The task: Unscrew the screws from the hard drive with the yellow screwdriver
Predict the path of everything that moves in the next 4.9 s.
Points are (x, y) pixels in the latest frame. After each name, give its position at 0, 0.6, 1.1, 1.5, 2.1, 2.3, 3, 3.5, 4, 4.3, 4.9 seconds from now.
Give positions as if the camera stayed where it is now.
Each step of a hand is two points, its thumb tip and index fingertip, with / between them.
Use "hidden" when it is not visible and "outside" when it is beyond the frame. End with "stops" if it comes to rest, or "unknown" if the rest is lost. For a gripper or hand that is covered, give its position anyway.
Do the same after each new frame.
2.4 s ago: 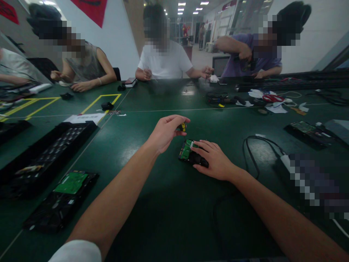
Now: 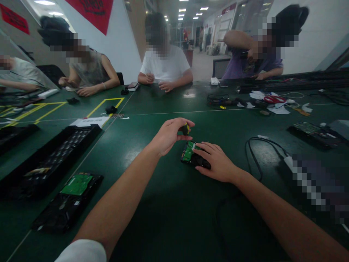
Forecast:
left hand: (188, 121)/(194, 125) (193, 122)/(195, 126) (193, 124)/(197, 123) (188, 121)/(192, 124) (190, 121)/(189, 123) (190, 123)/(191, 123) (191, 121)/(195, 123) (195, 124)/(201, 124) (191, 122)/(194, 126) (190, 122)/(191, 123) (192, 119)/(195, 126)

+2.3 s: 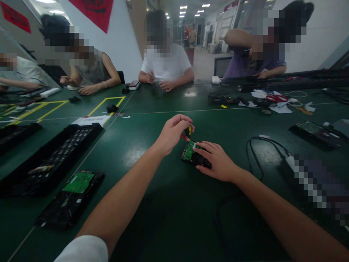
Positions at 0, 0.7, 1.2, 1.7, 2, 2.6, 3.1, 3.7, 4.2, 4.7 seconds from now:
left hand: (191, 122)/(192, 122) (192, 120)/(195, 122) (196, 123)/(202, 124) (192, 122)/(194, 126) (190, 122)/(192, 122) (192, 119)/(196, 126) (196, 120)/(200, 124) (192, 119)/(194, 121) (193, 117)/(194, 119) (197, 121)/(200, 122)

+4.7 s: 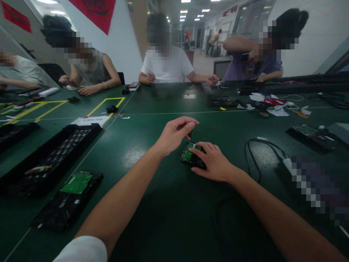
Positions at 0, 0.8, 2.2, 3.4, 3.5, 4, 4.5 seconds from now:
left hand: (196, 123)/(199, 124) (195, 124)/(198, 122) (190, 122)/(192, 121) (194, 122)/(191, 123) (193, 123)/(192, 123) (196, 126)/(199, 123) (193, 124)/(199, 122)

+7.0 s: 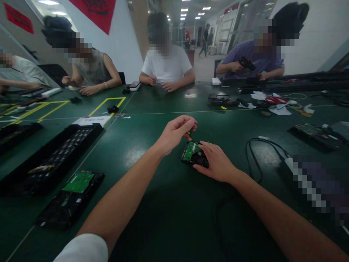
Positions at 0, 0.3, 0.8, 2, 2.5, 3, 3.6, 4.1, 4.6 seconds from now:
left hand: (194, 121)/(196, 124) (195, 123)/(198, 125) (192, 123)/(192, 127) (191, 122)/(193, 124) (189, 122)/(193, 125) (197, 125)/(193, 125) (191, 129)/(194, 119) (192, 132)/(196, 119) (197, 133)/(193, 120)

